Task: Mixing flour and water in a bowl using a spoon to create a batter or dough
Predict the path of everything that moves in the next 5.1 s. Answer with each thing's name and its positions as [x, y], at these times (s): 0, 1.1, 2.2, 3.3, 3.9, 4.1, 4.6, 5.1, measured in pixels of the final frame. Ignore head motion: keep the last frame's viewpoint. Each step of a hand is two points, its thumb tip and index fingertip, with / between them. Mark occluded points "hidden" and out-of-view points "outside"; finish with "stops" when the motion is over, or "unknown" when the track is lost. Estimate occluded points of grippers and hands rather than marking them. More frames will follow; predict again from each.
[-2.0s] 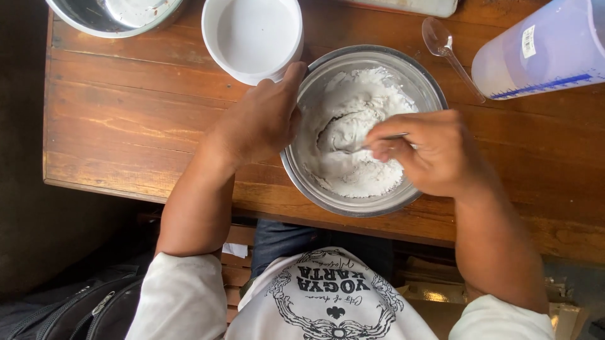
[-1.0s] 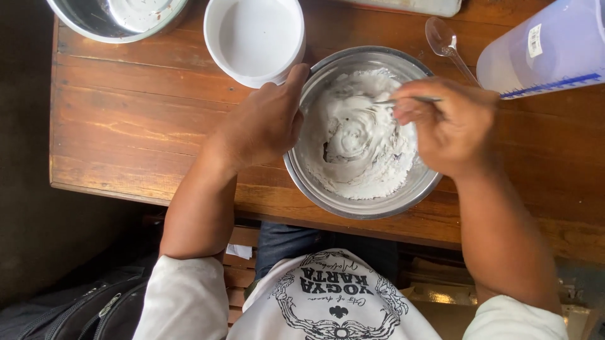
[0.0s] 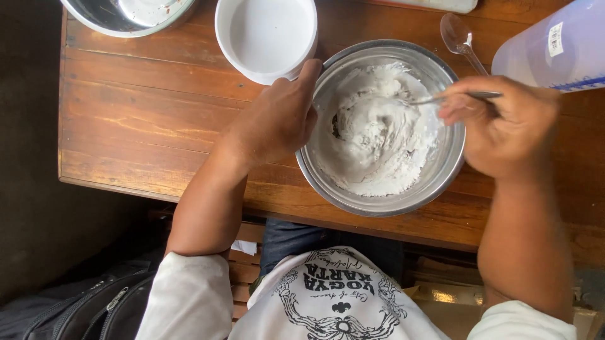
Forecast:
metal spoon: [435, 100] [431, 142] [392, 165] [364, 178] [426, 194] [373, 161] [413, 111] [404, 112]
left hand: [305, 108]/[310, 92] [307, 98]/[312, 71] [307, 102]/[306, 96] [311, 104]/[308, 96] [310, 106]/[310, 87] [308, 105]/[308, 88] [305, 112]/[309, 92] [300, 109]/[304, 103]
right hand: [452, 95]/[446, 96] [432, 137]/[428, 144] [390, 167]/[390, 164] [383, 195]/[374, 200] [437, 189]/[413, 203] [401, 159]/[378, 172] [418, 107]/[409, 112] [421, 111]/[411, 112]

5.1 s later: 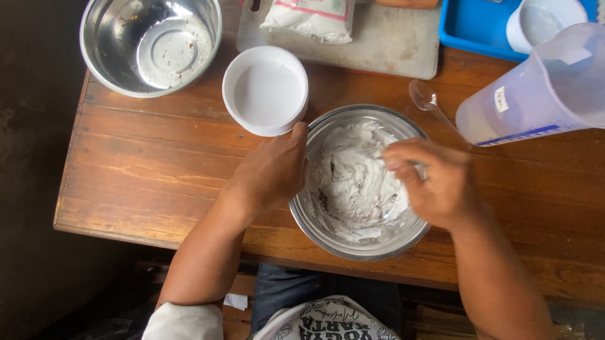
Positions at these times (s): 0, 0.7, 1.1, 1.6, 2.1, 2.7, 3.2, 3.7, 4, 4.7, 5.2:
metal spoon: [385, 159] [384, 180] [414, 156] [409, 172] [391, 158] [391, 185] [419, 164] [428, 163] [395, 157] [402, 145] [430, 140]
left hand: [294, 158]/[298, 152] [298, 154]/[299, 145] [301, 145]/[295, 150] [298, 147]/[307, 139] [307, 140]/[314, 127] [307, 142]/[313, 128] [306, 143]/[309, 132] [304, 141]/[311, 126] [304, 143]/[311, 130] [308, 147]/[314, 132] [304, 146]/[308, 141]
right hand: [399, 158]/[391, 159] [403, 173]/[388, 181] [430, 163]/[419, 155] [412, 180]/[405, 171] [394, 153]/[386, 164] [403, 182]/[390, 186] [431, 165]/[420, 166] [441, 154]/[427, 165] [408, 158]/[396, 166] [411, 141]/[403, 147] [439, 141]/[429, 139]

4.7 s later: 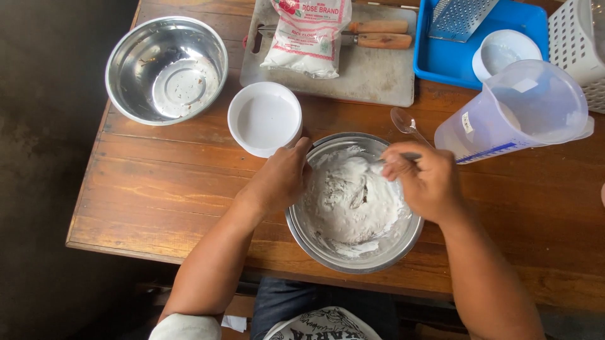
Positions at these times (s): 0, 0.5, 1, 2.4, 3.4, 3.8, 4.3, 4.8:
metal spoon: [384, 161] [407, 155] [414, 158] [346, 168] [417, 180] [393, 183] [360, 190] [374, 157]
right hand: [391, 157]/[386, 162] [414, 156]/[407, 155] [417, 152]/[410, 157] [355, 172]/[349, 182] [421, 174]/[417, 179] [400, 178]/[392, 179] [372, 179]/[364, 194] [380, 155]/[374, 161]

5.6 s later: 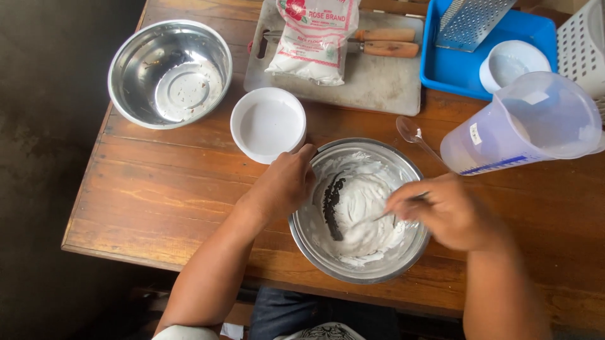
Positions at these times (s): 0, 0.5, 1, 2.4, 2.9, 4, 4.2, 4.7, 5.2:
metal spoon: [384, 214] [369, 218] [382, 199] [407, 184] [422, 187] [374, 224] [391, 186] [367, 228] [362, 219]
right hand: [397, 202]/[386, 206] [387, 213]/[376, 208] [396, 196]/[387, 194] [413, 174]/[408, 183] [428, 177]/[422, 182] [386, 220]/[375, 228] [401, 185]/[392, 186] [377, 225]/[373, 228] [371, 207]/[365, 217]

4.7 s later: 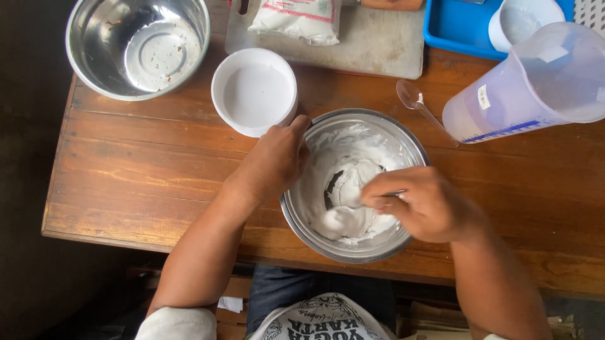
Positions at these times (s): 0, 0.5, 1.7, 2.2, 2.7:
metal spoon: [365, 202] [359, 192] [417, 153] [425, 158] [415, 160]
left hand: [296, 146]/[299, 142] [299, 144]/[306, 126] [295, 141]/[292, 134] outside outside
right hand: [376, 199]/[371, 201] [369, 180]/[362, 190] [431, 150]/[429, 146] [435, 157]/[440, 151] [423, 160]/[424, 158]

